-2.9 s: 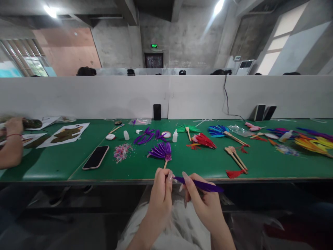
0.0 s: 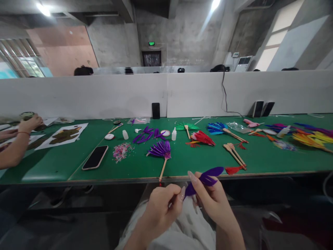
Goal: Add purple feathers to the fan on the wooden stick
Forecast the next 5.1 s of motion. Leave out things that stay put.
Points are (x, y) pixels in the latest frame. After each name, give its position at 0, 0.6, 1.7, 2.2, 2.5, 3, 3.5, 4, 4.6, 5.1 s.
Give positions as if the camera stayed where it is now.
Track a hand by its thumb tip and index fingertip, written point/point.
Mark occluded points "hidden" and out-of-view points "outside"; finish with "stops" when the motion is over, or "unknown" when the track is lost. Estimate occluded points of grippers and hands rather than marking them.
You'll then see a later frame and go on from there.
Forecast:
long purple feather: (203, 179) (204, 176) (206, 176) (177, 145) (164, 134) (165, 132) (167, 137) stops
left hand: (177, 192)/(178, 204) (180, 187)/(182, 192) (178, 178)/(180, 182) (163, 151)/(163, 157) (153, 140)/(155, 142) (156, 134)/(157, 135) (156, 137)/(157, 138) (157, 138)/(158, 139) (155, 139)/(157, 140) (157, 138)/(158, 139)
right hand: (190, 178)/(185, 188) (190, 173)/(191, 191) (192, 173)/(194, 190) (169, 144)/(174, 156) (157, 133)/(160, 139) (161, 128)/(161, 134) (160, 136)/(161, 142) stops

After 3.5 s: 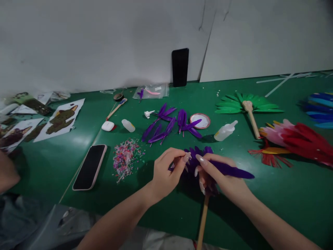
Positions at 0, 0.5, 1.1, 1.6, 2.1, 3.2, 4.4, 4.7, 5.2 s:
long purple feather: (221, 167) (224, 171) (219, 172) (224, 175) (221, 177) (221, 173) stops

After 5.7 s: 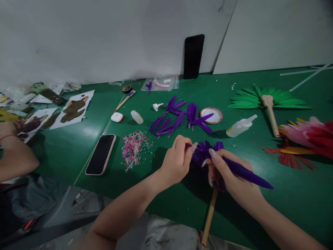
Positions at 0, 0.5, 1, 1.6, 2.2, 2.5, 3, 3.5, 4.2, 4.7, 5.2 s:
long purple feather: (236, 169) (234, 169) (233, 167) (232, 169) (235, 170) (233, 169) (230, 170) (237, 164) (230, 163) (229, 165) (232, 166)
left hand: (193, 147)/(192, 149) (189, 147)/(191, 150) (186, 144)/(192, 148) (187, 143)/(191, 148) (188, 142)/(190, 144) (184, 142)/(187, 145) (173, 135)/(178, 137) (201, 153)/(198, 149) (200, 163)/(194, 163) (191, 152)/(192, 156) (188, 146)/(191, 149)
right hand: (208, 152)/(209, 167) (207, 152)/(206, 168) (207, 151)/(207, 167) (207, 152)/(206, 167) (208, 152)/(208, 167) (206, 153)/(206, 168) (207, 153)/(205, 167) (212, 149)/(210, 165) (209, 153)/(208, 170) (206, 155)/(211, 176) (206, 154)/(209, 171)

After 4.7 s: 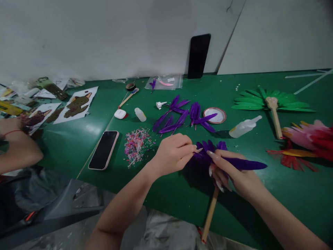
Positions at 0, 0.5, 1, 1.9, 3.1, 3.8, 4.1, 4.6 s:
long purple feather: (233, 163) (236, 164) (244, 165) (307, 158) (262, 165) stops
small purple feather: hidden hidden hidden (220, 155) (220, 155) (220, 155) (220, 154) (218, 144)
left hand: (194, 149)/(196, 153) (192, 144)/(195, 147) (186, 132)/(184, 138) (131, 149)/(126, 144) (223, 144)/(218, 145) (219, 145)/(214, 146) (222, 147)/(215, 147) (212, 133)/(210, 144)
right hand: (210, 153)/(214, 173) (210, 152)/(212, 169) (215, 149)/(218, 170) (268, 158)/(265, 160) (214, 186)/(225, 164) (235, 179)/(233, 162) (222, 158)/(223, 163) (229, 145)/(227, 143)

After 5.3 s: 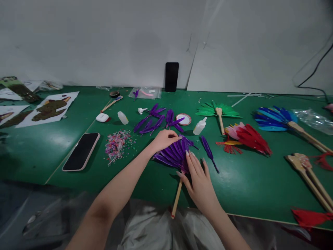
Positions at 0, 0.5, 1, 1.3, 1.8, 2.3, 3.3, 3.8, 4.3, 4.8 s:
clear glue bottle with nozzle: (199, 126) (199, 126) (199, 126) (199, 126) (199, 126) (199, 126) (200, 126) (205, 165) (195, 154) (195, 157)
left hand: (181, 138)/(179, 142) (183, 135)/(182, 141) (187, 140)/(184, 143) (186, 140)/(183, 143) (170, 124)/(173, 133) (175, 131)/(173, 137) (172, 125)/(171, 128) (203, 171)/(212, 153) (198, 166)/(196, 127) (207, 178)/(210, 148)
right hand: (179, 173)/(186, 153) (178, 173)/(187, 152) (178, 173)/(186, 153) (178, 173)/(185, 153) (182, 173)/(192, 153) (195, 176)/(194, 175) (195, 131)/(195, 128) (212, 155)/(207, 137) (190, 160)/(187, 149) (191, 166)/(187, 153)

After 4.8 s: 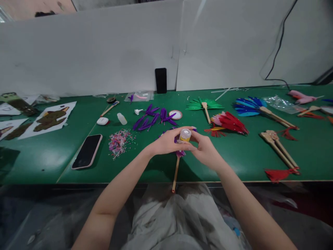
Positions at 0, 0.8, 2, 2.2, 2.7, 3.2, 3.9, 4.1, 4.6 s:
left hand: (194, 148)/(196, 129) (195, 145)/(197, 133) (197, 141)/(199, 129) (196, 143)/(198, 131) (194, 145)/(197, 132) (193, 142)/(196, 129) (194, 145)/(198, 129) (195, 143)/(198, 127) (182, 139)/(183, 127)
right hand: (182, 144)/(179, 135) (188, 143)/(182, 137) (189, 141)/(183, 137) (190, 143)/(184, 139) (189, 144)/(183, 139) (189, 141)/(183, 138) (188, 143)/(183, 139) (189, 141)/(183, 137) (187, 140)/(185, 136)

